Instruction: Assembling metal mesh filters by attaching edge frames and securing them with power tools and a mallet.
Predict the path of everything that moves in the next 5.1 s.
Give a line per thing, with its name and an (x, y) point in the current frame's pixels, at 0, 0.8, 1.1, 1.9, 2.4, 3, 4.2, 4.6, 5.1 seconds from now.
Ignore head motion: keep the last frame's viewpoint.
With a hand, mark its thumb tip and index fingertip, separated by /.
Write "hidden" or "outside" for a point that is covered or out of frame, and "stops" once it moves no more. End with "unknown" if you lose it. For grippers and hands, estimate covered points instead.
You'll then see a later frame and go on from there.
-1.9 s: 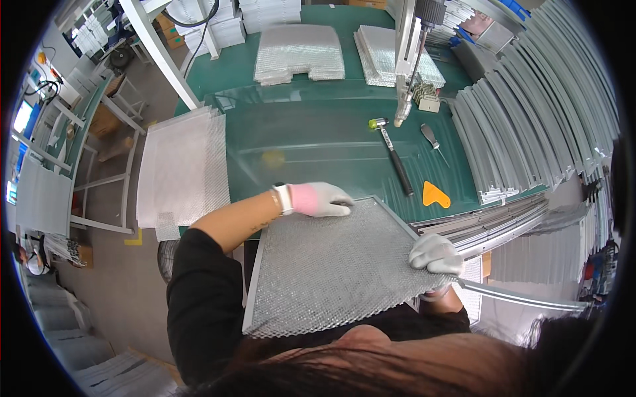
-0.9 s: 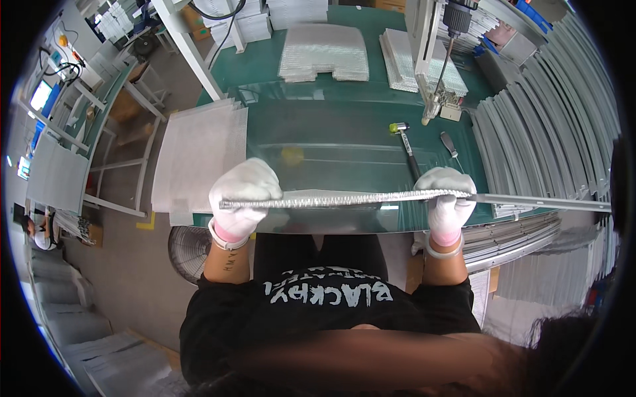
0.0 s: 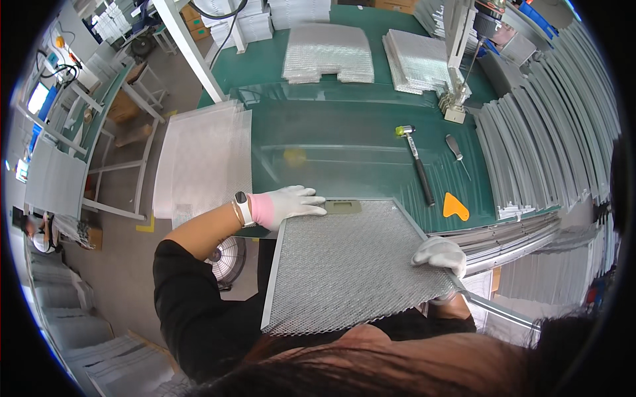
framed metal mesh filter: (346, 266) (349, 177) (350, 169) (345, 181) (337, 179) (333, 170) (341, 174) (334, 179) (337, 183)
left hand: (298, 228)/(326, 211) (266, 174)/(269, 163) (268, 155)/(265, 144) (279, 152)/(278, 144) (279, 135)/(230, 114) (262, 122)/(241, 94) (273, 131)/(253, 109) (273, 134)/(253, 114) (280, 140)/(261, 120)
right hand: (431, 281)/(432, 260) (439, 157)/(438, 144) (436, 147)/(444, 135) (430, 160)/(414, 142) (389, 152)/(345, 131) (390, 140)/(344, 114) (345, 130)/(330, 110) (322, 129)/(332, 120) (311, 144)/(318, 123)

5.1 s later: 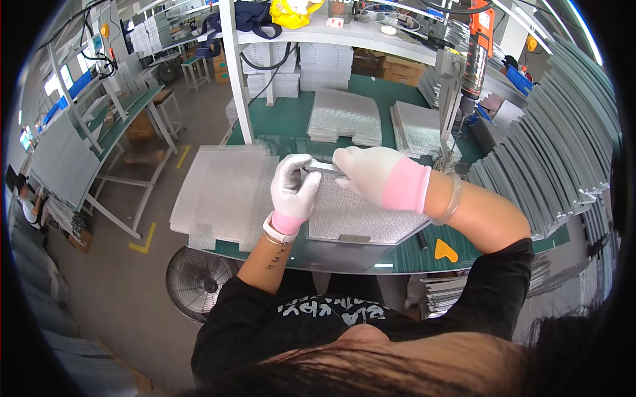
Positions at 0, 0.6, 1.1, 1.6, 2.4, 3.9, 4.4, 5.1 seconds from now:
framed metal mesh filter: (358, 212) (358, 204) (398, 199) (349, 187) (345, 184) (352, 182) stops
mallet with green head: (421, 239) (421, 239) (457, 227) (500, 209) (463, 212) (411, 234) stops
orange power screwdriver with gray feeder: (465, 75) (465, 75) (465, 75) (465, 75) (465, 75) (469, 85) (484, 94) (463, 91)
left hand: (317, 177)/(306, 159) (308, 172)/(305, 158) (390, 166)/(403, 159) (414, 205)/(421, 185) (412, 198)/(402, 188) (424, 192)/(413, 191) (432, 189)/(418, 189) (431, 191)/(421, 188)
right hand: (343, 181)/(349, 167) (402, 179)/(399, 157) (414, 226)/(417, 214) (489, 245)/(500, 215) (470, 252)/(477, 223) (500, 61)/(489, 50) (519, 68)/(509, 48) (508, 64)/(496, 48)

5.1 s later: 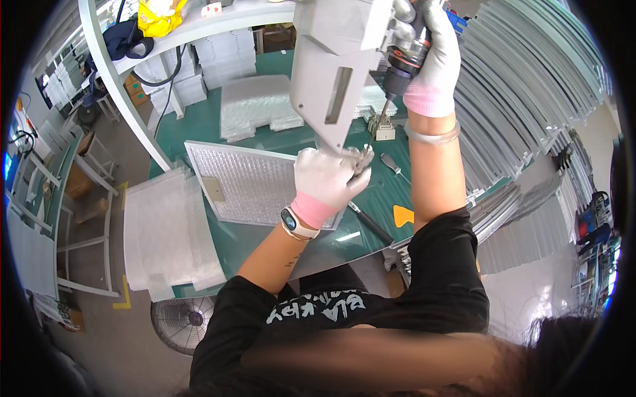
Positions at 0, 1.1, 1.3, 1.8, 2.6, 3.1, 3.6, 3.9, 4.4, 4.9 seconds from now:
framed metal mesh filter: (266, 187) (263, 186) (261, 190) (267, 192) (306, 259) (310, 265) (310, 265) (306, 258) (327, 271) (352, 282)
orange power screwdriver with gray feeder: (373, 45) (330, 90) (319, 105) (342, 100) (355, 79) (342, 123) (359, 114) (374, 114) (363, 102) (357, 114)
left hand: (366, 170)/(352, 170) (368, 184)/(355, 170) (367, 183)/(351, 171) (363, 187)/(352, 161) (292, 277)/(290, 256) (283, 209)/(297, 185) (284, 184)/(279, 162) (279, 210)/(267, 199) (313, 227)/(297, 224) (339, 266)/(329, 264)
right hand: outside (372, 43)/(331, 35) (370, 52)/(326, 40) (403, 62)/(354, 31) (426, 45)/(391, 37) (401, 113)/(382, 96) (426, 103)/(401, 91) (439, 99)/(410, 91) (432, 86)/(414, 78) (434, 103)/(413, 94)

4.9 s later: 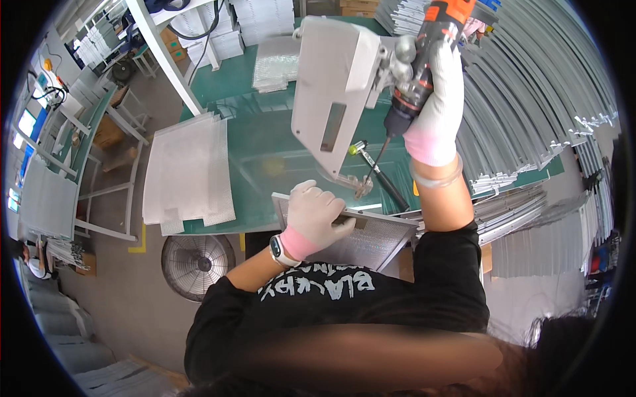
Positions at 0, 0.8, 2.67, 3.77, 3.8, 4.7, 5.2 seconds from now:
framed metal mesh filter: (358, 238) (373, 247) (391, 175) (308, 179) (301, 162) (283, 145) (345, 195)
mallet with green head: (379, 173) hidden hidden (373, 166) (375, 166) (405, 170) (398, 173)
orange power screwdriver with gray feeder: (383, 69) (368, 155) outside stops
left hand: (347, 218)/(336, 213) (357, 242)/(360, 224) (211, 189)/(203, 172) (330, 224)/(306, 212) (337, 216)/(313, 208) (362, 166)/(361, 111) (321, 254)/(307, 246)
right hand: (442, 44)/(424, 38) (402, 149)/(375, 101) (467, 179)/(471, 149) (372, 174)/(376, 158) (377, 177)/(381, 165) (420, 204)/(415, 171) (380, 165)/(396, 136)

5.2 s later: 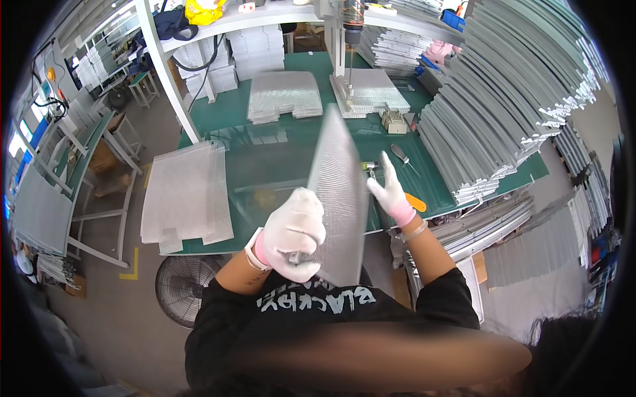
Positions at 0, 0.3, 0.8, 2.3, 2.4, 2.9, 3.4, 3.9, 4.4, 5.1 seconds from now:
framed metal mesh filter: (336, 194) (358, 224) (460, 266) (455, 301) (456, 302) (454, 295) (457, 272) stops
fine notched mesh sheet: (186, 195) (186, 195) hidden hidden hidden (188, 194) (234, 178) (283, 176) stops
notched metal mesh sheet: (284, 94) (284, 94) (284, 94) (284, 94) (284, 94) (284, 94) (284, 94) (284, 94) (278, 89) (283, 167)
left hand: (318, 255)/(304, 246) (288, 227)/(351, 215) (322, 193)/(407, 172) (337, 187)/(339, 91) (333, 179)/(331, 84) (225, 241)/(214, 211) (265, 234)/(260, 212) (270, 121)/(262, 106) (257, 92)/(244, 90) (264, 212)/(244, 195)
right hand: (366, 183)/(379, 156) (398, 187)/(395, 181) (491, 275)/(488, 270) (467, 330)/(473, 330) (465, 326)/(473, 325) (469, 302)/(480, 301) (327, 193)/(324, 174) (310, 129)/(316, 113) (305, 79)/(311, 64) (331, 185)/(339, 153)

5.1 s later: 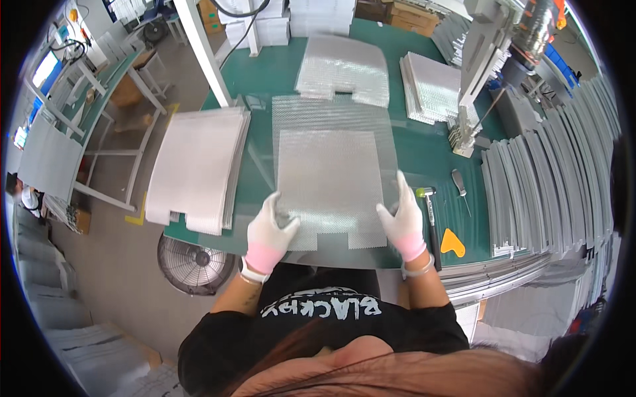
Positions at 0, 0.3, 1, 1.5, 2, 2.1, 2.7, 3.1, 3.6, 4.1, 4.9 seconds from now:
notched metal mesh sheet: (332, 171) (329, 193) (329, 189) (336, 183) (336, 183) (336, 183) hidden hidden hidden hidden hidden
notched metal mesh sheet: (437, 85) (437, 85) (437, 85) (436, 88) (312, 131) (300, 138) (335, 178) (333, 182) (334, 195) (338, 201) (336, 205)
left hand: (295, 218)/(276, 191) (296, 235)/(273, 210) (292, 230)/(275, 202) (293, 221)/(285, 192) (315, 213)/(309, 186) (294, 210)/(285, 184) (305, 208)/(288, 178) (305, 209)/(288, 180) (302, 223)/(302, 194) (314, 268)/(321, 272) (286, 257)/(293, 259)
right hand: (381, 206)/(401, 171) (373, 223)/(385, 198) (378, 216)/(383, 200) (430, 96)/(438, 105) (338, 242)/(385, 195) (358, 237)/(404, 198) (376, 202)/(395, 176) (373, 203)/(387, 185) (462, 155)/(465, 141) (469, 163)/(472, 162) (323, 285)/(328, 272)

